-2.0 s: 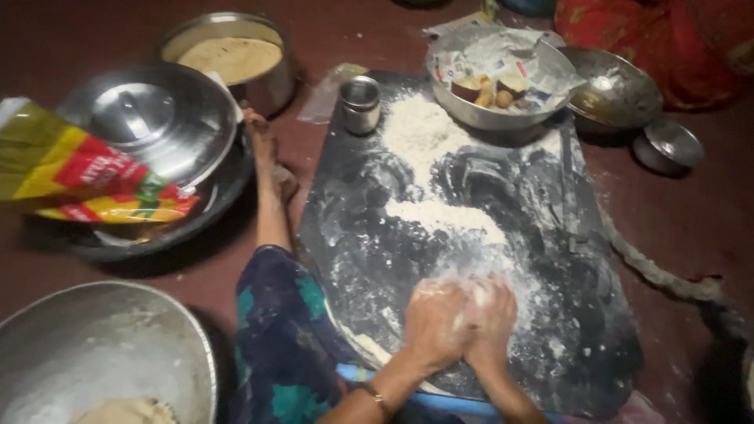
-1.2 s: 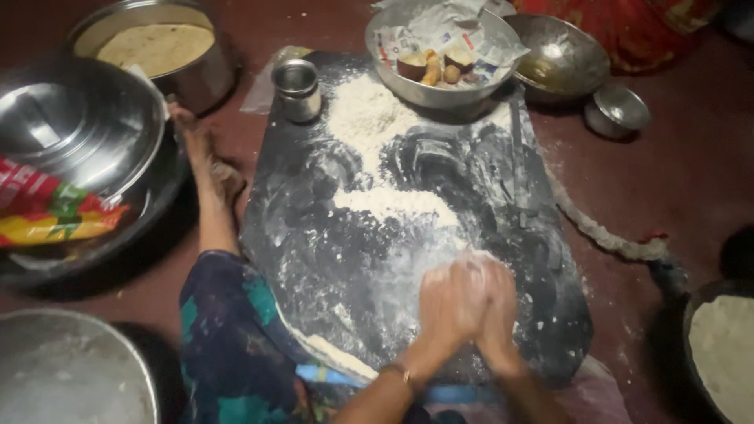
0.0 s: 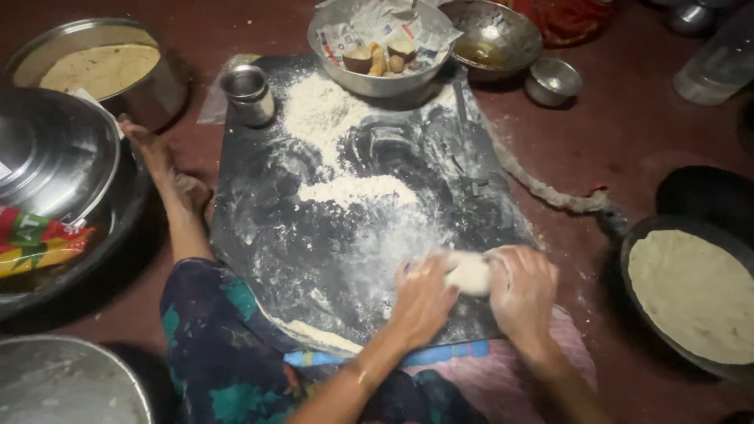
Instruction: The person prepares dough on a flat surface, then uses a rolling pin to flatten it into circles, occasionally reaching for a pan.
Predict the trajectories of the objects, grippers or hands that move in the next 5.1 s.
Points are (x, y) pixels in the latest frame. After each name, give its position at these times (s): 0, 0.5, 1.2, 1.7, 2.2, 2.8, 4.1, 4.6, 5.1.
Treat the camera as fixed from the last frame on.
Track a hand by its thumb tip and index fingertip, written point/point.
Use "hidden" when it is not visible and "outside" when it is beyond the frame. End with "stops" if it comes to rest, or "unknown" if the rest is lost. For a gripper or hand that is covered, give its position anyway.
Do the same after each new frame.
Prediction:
large lump of dough: (469, 273) (458, 250) (381, 251) (333, 276) (322, 226) (375, 245) (365, 258) (368, 249) (416, 233)
left hand: (459, 291)/(455, 259) (466, 201)/(451, 218) (379, 210)/(369, 219) (337, 281)/(318, 247) (319, 241)/(303, 214) (356, 202)/(353, 208) (365, 267)/(364, 258) (347, 211)/(348, 206) (412, 179)/(412, 197)
right hand: (478, 271)/(479, 257) (471, 213)/(471, 221) (379, 223)/(388, 230) (340, 274)/(328, 242) (336, 240)/(329, 215) (371, 197)/(378, 200) (359, 269)/(368, 242) (391, 241)/(381, 235) (421, 193)/(427, 191)

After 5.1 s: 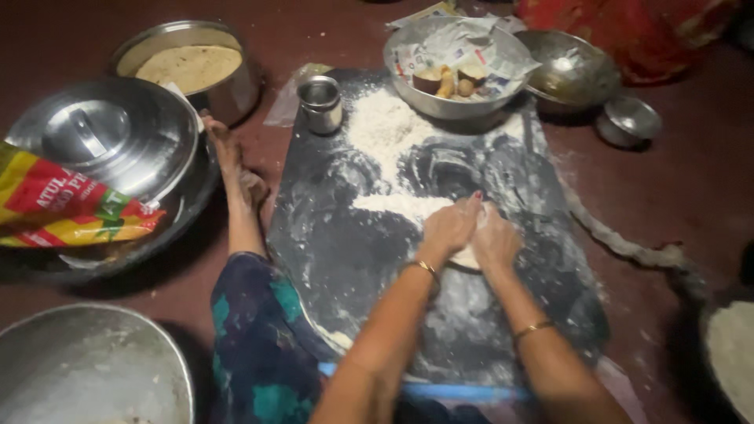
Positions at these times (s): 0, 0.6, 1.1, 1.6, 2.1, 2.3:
large lump of dough: (467, 252) (523, 268) (550, 308) (523, 326) (417, 270) (442, 304)
left hand: (470, 197)/(466, 214) (534, 235)/(533, 225) (591, 330)/(568, 308) (534, 379)/(536, 324) (424, 227)/(422, 232) (436, 295)/(433, 283)
right hand: (478, 212)/(484, 210) (536, 220)/(557, 202) (560, 294)/(572, 271) (563, 311)/(547, 303) (414, 251)/(418, 237) (466, 304)/(452, 288)

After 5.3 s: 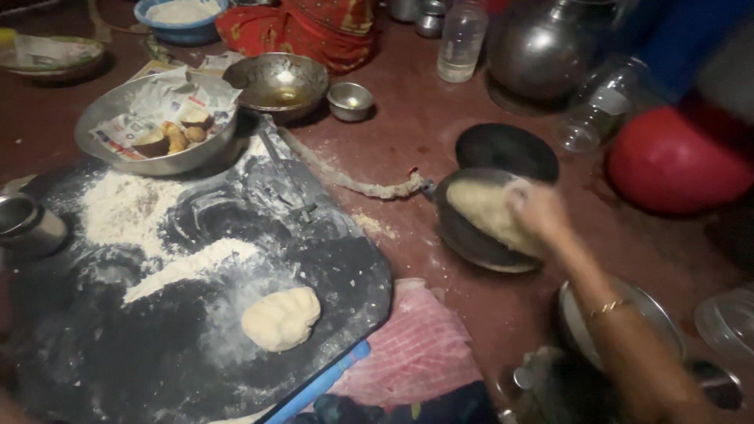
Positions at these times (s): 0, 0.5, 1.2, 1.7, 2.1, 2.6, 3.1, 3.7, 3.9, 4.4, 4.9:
large lump of dough: (280, 318) (280, 318) (280, 318) (265, 270) (265, 306) (254, 289) (267, 322) (254, 313) (261, 349) (250, 295) (267, 338)
round flatbread: (492, 214) (496, 230) (465, 233) stops
right hand: (510, 198)/(511, 195) (519, 223)/(533, 205) (397, 243)/(401, 212) (258, 250)/(266, 222) (270, 317)/(263, 302) (256, 270)/(247, 246) (277, 295)/(281, 296) (255, 278)/(251, 260) (290, 374)/(277, 344) (250, 277)/(246, 250) (305, 318)/(295, 294)

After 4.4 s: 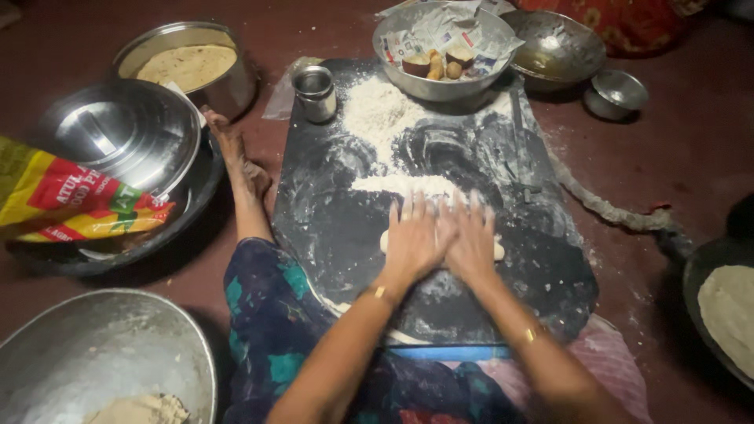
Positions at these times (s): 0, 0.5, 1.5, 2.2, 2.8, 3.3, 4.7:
large lump of dough: (442, 245) (447, 293) (291, 192) stops
small round dough portion: hidden hidden (442, 260) (387, 297) (473, 248) (470, 227) (483, 262)
left hand: (455, 232)/(429, 196) (457, 314)/(451, 274) (374, 224)/(338, 199) (333, 254)/(342, 226) (330, 252)/(343, 230) (334, 251)/(344, 235) (339, 246)/(344, 239)
right hand: (438, 226)/(444, 199) (469, 290)/(470, 263) (437, 272)/(449, 243) (391, 299)/(399, 258) (456, 258)/(461, 237) (463, 194)/(469, 181) (530, 250)/(533, 228)

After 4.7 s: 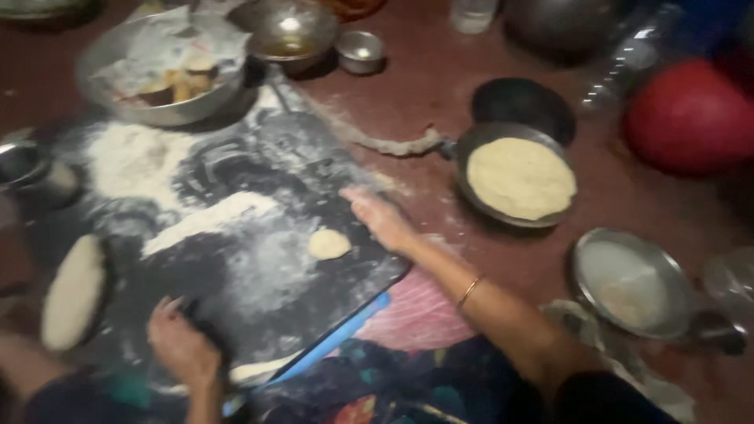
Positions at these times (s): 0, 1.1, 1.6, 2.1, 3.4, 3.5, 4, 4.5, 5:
round flatbread: (521, 178) (524, 177) (496, 211) hidden outside outside outside stops
small wet beige rag: (626, 302) (626, 302) (626, 302) (626, 302) (626, 302) (626, 302) (610, 303) stops
left hand: (177, 311)/(182, 299) (188, 306)/(201, 299) (196, 313)/(195, 305) (203, 286)/(210, 289) (199, 325)/(201, 314) (191, 328)/(193, 317) (188, 327)/(191, 316) (190, 310)/(196, 301) (181, 326)/(186, 312)
right hand: (363, 214)/(358, 194) (581, 167)/(595, 153) (477, 245)/(478, 211) unknown

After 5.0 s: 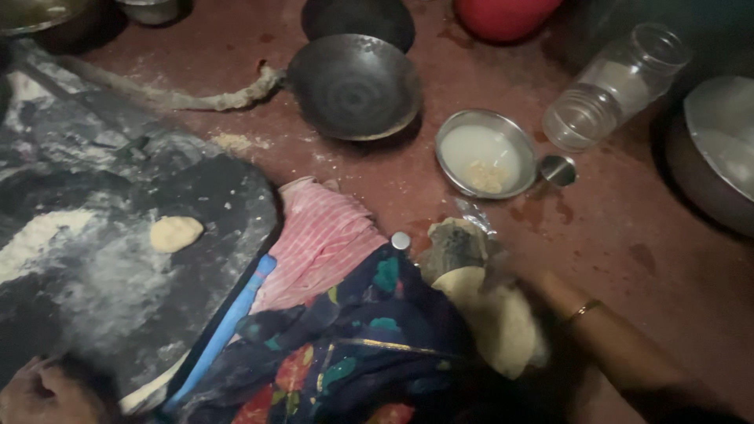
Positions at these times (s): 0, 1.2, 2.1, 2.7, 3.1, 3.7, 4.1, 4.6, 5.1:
small round dough portion: (176, 233) (159, 215) (133, 279) (142, 303) (101, 318) (134, 323) (92, 360) (150, 298) (135, 292)
left hand: (67, 383)/(68, 366) (91, 347)/(53, 354) (151, 297)/(111, 283) (14, 416)/(26, 366) (33, 408)/(44, 361) (20, 358)/(21, 323) (21, 377)/(35, 314) outside outside
right hand: (485, 281)/(477, 266) (127, 209)/(124, 178) (139, 278)/(122, 260) (120, 301)/(109, 294) (91, 322)/(62, 282) (125, 302)/(109, 285) (81, 342)/(58, 319) (143, 300)/(137, 291) (111, 300)/(104, 268)

